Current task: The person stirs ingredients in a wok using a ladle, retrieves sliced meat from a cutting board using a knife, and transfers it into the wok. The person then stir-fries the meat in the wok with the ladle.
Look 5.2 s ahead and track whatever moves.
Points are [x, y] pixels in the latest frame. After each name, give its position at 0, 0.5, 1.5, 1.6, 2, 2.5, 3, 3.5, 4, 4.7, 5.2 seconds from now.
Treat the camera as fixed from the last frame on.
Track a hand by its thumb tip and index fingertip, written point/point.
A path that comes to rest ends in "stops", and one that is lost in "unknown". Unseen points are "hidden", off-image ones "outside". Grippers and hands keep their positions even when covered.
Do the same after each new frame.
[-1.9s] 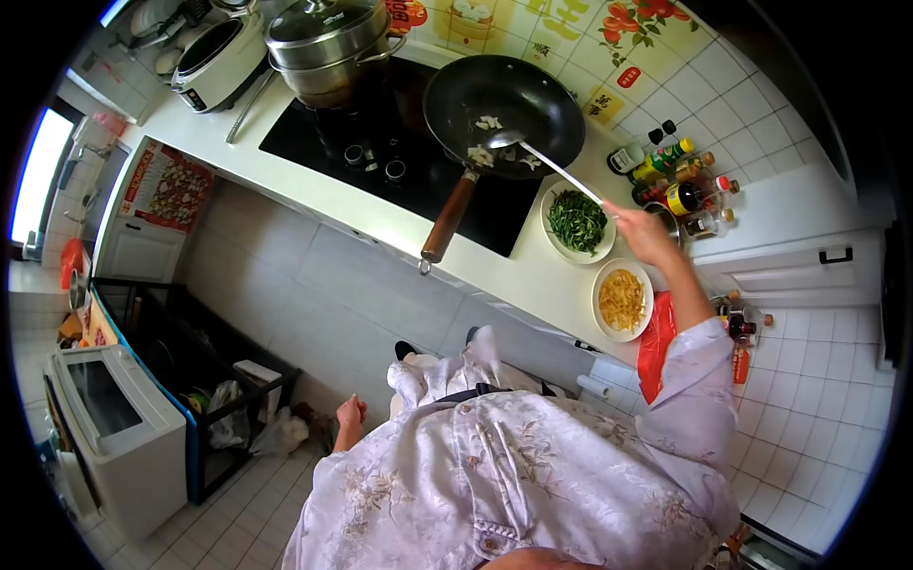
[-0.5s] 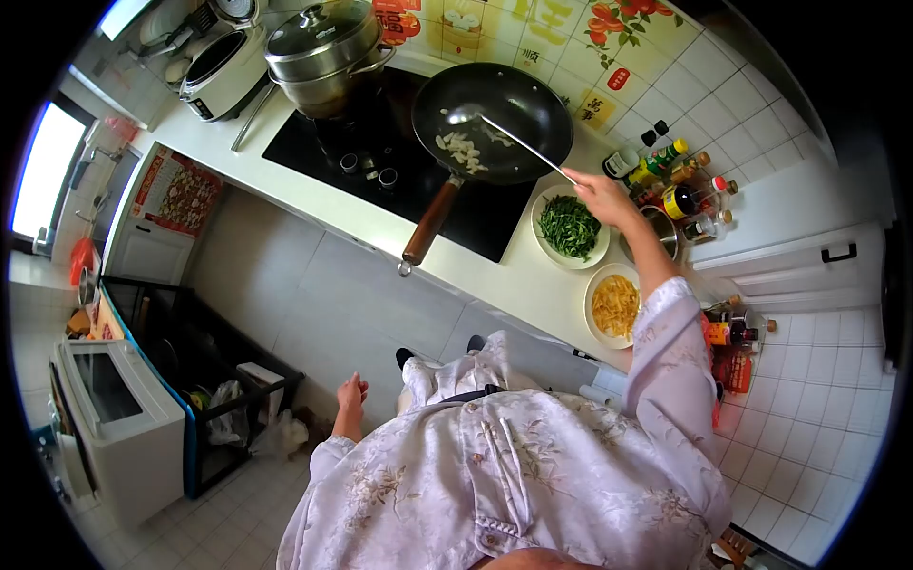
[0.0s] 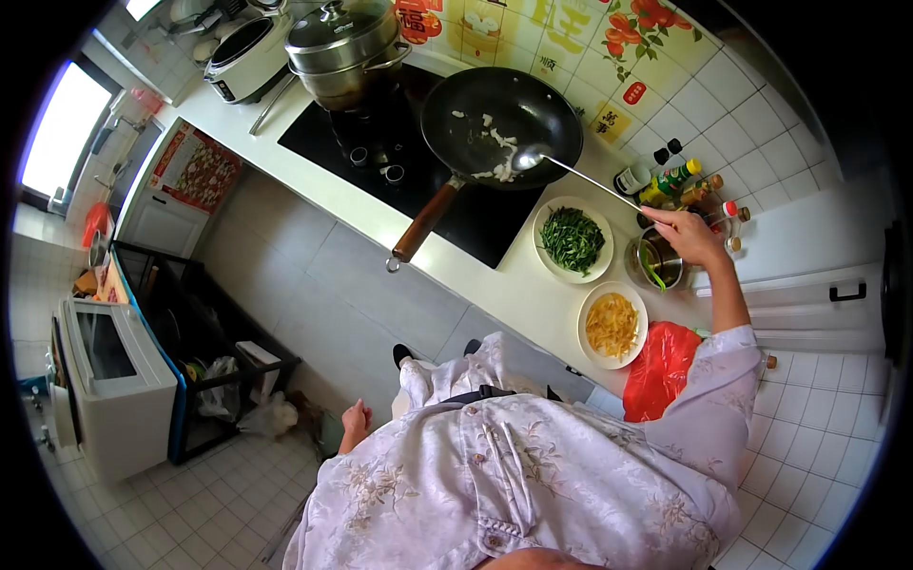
long metal ladle: [585, 178] [533, 145] [550, 168] [558, 167] [550, 163] [543, 166] [541, 170] [541, 177] [530, 176] [509, 148] [575, 190]
left hand: [365, 399]/[364, 410] [353, 385]/[355, 393] [318, 365]/[319, 375] [325, 376]/[325, 385] [342, 375]/[342, 383] [343, 379]/[343, 388] [342, 377]/[342, 385] [341, 374]/[340, 381] [343, 375]/[342, 384] [343, 367]/[343, 375] [346, 378]/[346, 387]
right hand: [658, 225]/[645, 206] [578, 194]/[570, 173] [590, 224]/[584, 205] [598, 223]/[592, 203] [578, 211]/[574, 195] [565, 208]/[561, 193] [567, 220]/[563, 204] [564, 225]/[559, 209] [552, 219]/[546, 203] [542, 195]/[535, 173] [646, 242]/[632, 222]

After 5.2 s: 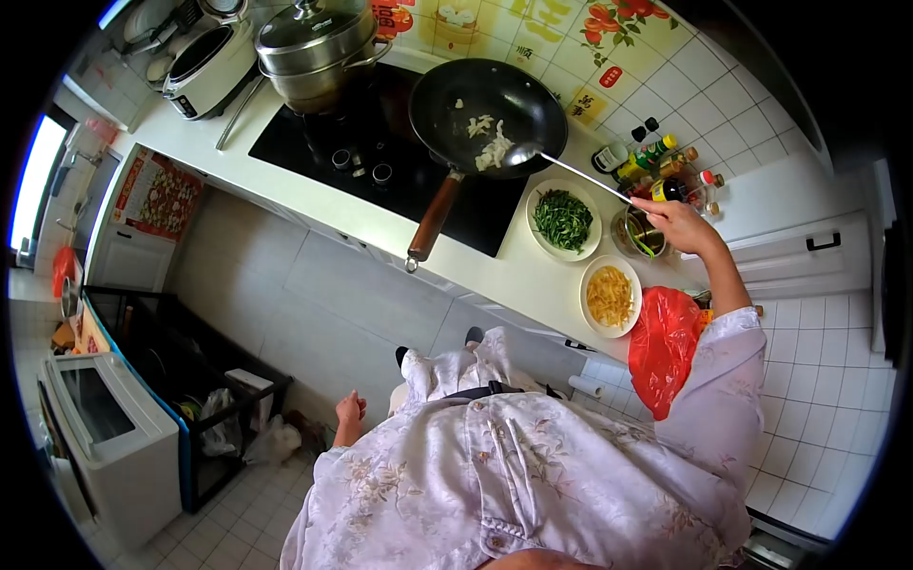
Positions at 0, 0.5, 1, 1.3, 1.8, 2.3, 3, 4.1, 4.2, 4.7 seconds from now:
long metal ladle: [579, 174] [516, 142] [554, 156] [519, 150] [525, 163] [579, 153] [570, 162] [514, 170] [529, 157] [537, 147]
right hand: [650, 217]/[635, 200] [562, 181]/[550, 163] [605, 191]/[592, 174] [562, 191]/[552, 175] [590, 210]/[574, 195] [641, 195]/[628, 178] [630, 212]/[618, 192] [569, 220]/[556, 203] [578, 205]/[567, 186] [581, 200]/[572, 183]

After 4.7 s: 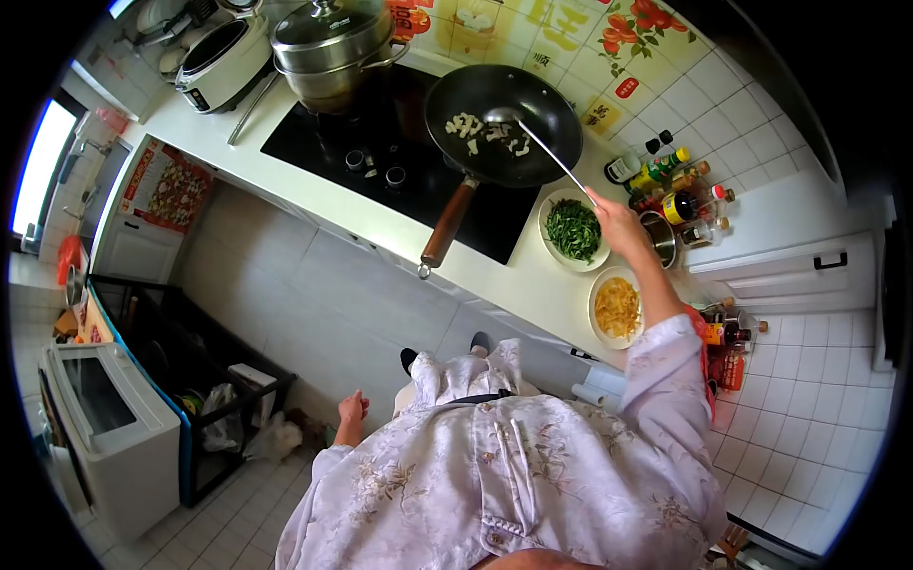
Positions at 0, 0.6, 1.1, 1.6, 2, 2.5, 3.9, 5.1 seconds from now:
long metal ladle: [552, 157] [539, 162] [539, 162] [539, 162] [539, 162] [539, 162] [589, 187] [558, 168]
left hand: [360, 389]/[361, 399] [340, 413]/[341, 423] [337, 439]/[340, 448] [340, 429]/[344, 438] [359, 407]/[362, 415] [394, 421]/[397, 427] [362, 404]/[364, 412] [358, 395]/[360, 404]
right hand: [595, 212]/[587, 195] [464, 265]/[460, 258] [391, 185]/[390, 165] [392, 192]/[396, 165] [401, 280]/[396, 255] [393, 311]/[381, 296] [642, 237]/[630, 216] [604, 227]/[596, 203]

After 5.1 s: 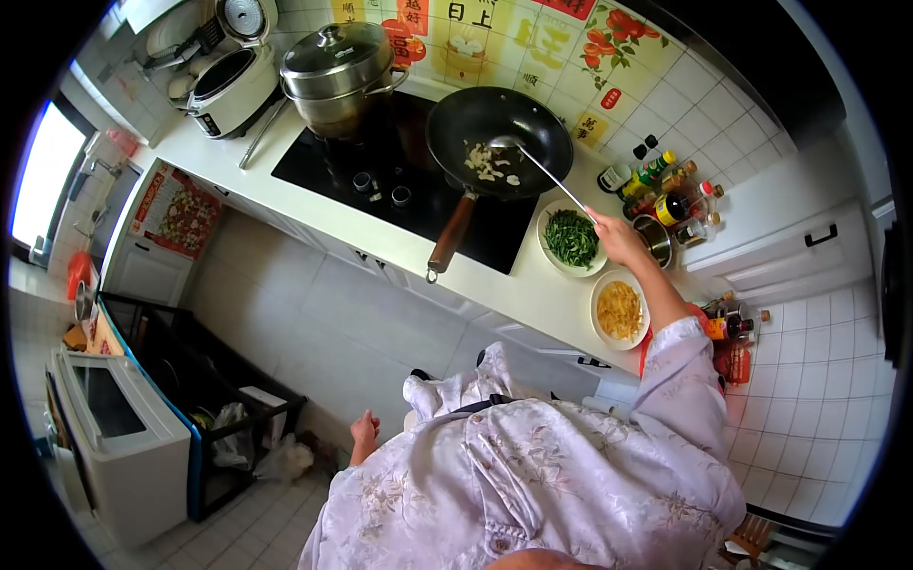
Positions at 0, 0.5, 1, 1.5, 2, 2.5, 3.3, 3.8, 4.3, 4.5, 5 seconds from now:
long metal ladle: [551, 178] [540, 177] [564, 189] [557, 197] [534, 190] [544, 202] [526, 183] [531, 190] stops
right hand: [596, 227]/[587, 206] [576, 217]/[565, 195] [602, 235]/[593, 219] [613, 249]/[599, 229] [584, 236]/[573, 214] [608, 252]/[593, 233] [576, 229]/[563, 212] [584, 240]/[570, 217] stops

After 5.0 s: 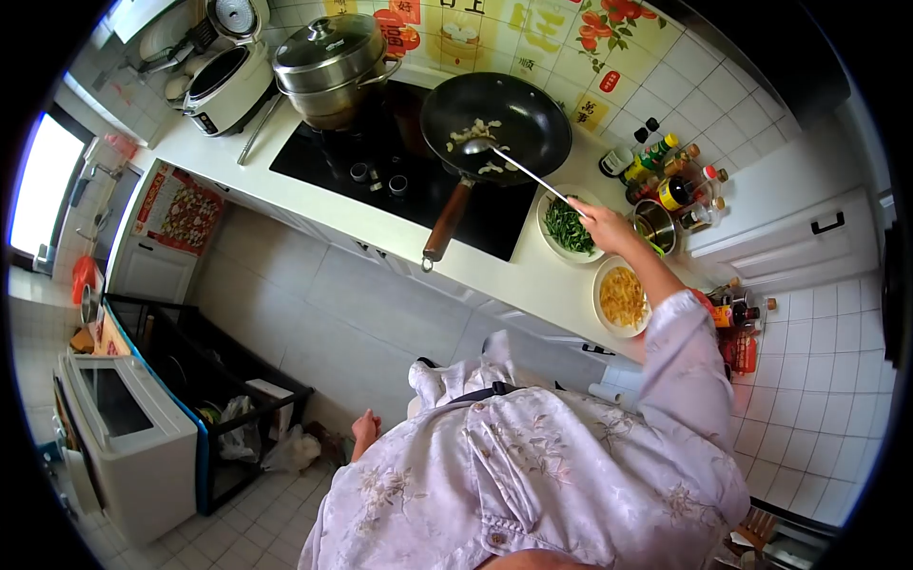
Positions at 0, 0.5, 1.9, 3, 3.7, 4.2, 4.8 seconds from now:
long metal ladle: [531, 175] [570, 166] [532, 153] [548, 180] [538, 144] [596, 166] [569, 171]
left hand: [369, 407]/[371, 417] [368, 404]/[369, 414] [362, 386]/[365, 396] [373, 407]/[376, 417] [373, 393]/[375, 403] [374, 403]/[378, 415] [367, 407]/[371, 417]
right hand: [584, 221]/[571, 201] [633, 210]/[620, 193] [569, 197]/[561, 179] [606, 223]/[592, 205] [586, 185]/[575, 168] [653, 204]/[640, 187] [624, 219]/[614, 198]

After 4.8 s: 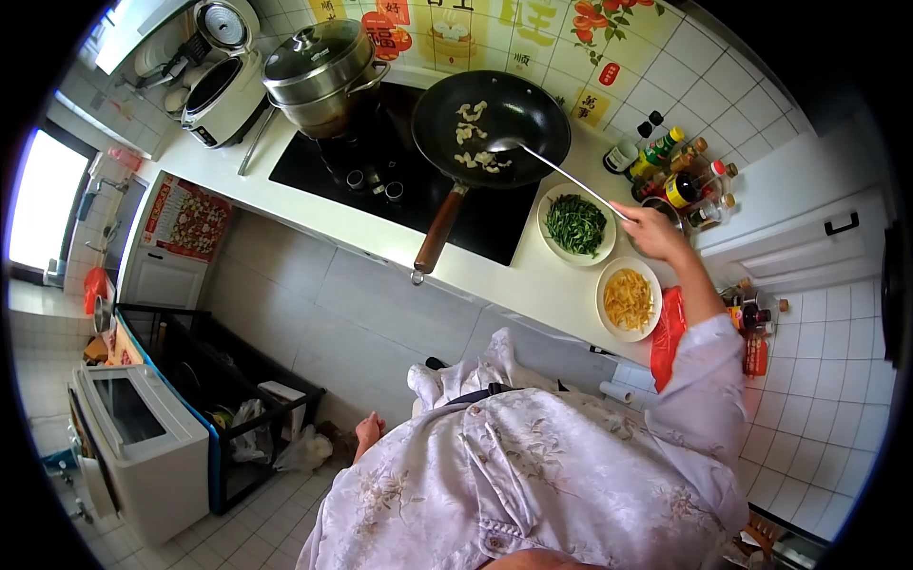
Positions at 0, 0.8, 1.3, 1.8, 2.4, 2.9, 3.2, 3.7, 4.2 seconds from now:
long metal ladle: [564, 174] [514, 176] [571, 188] [551, 176] [529, 152] [593, 175] [561, 162] [561, 174] [559, 172]
left hand: [373, 410]/[377, 420] [372, 410]/[374, 420] [371, 393]/[373, 403] [371, 398]/[374, 409] [372, 386]/[375, 394] [371, 407]/[374, 417] [373, 386]/[373, 396] [371, 400]/[375, 410] [374, 392]/[377, 401]
right hand: [623, 224]/[612, 202] [560, 221]/[549, 199] [635, 233]/[622, 214] [617, 219]/[601, 200] [580, 194]/[569, 175] [653, 218]/[639, 198] [613, 205]/[600, 186] [617, 224]/[605, 205] [613, 218]/[599, 195]

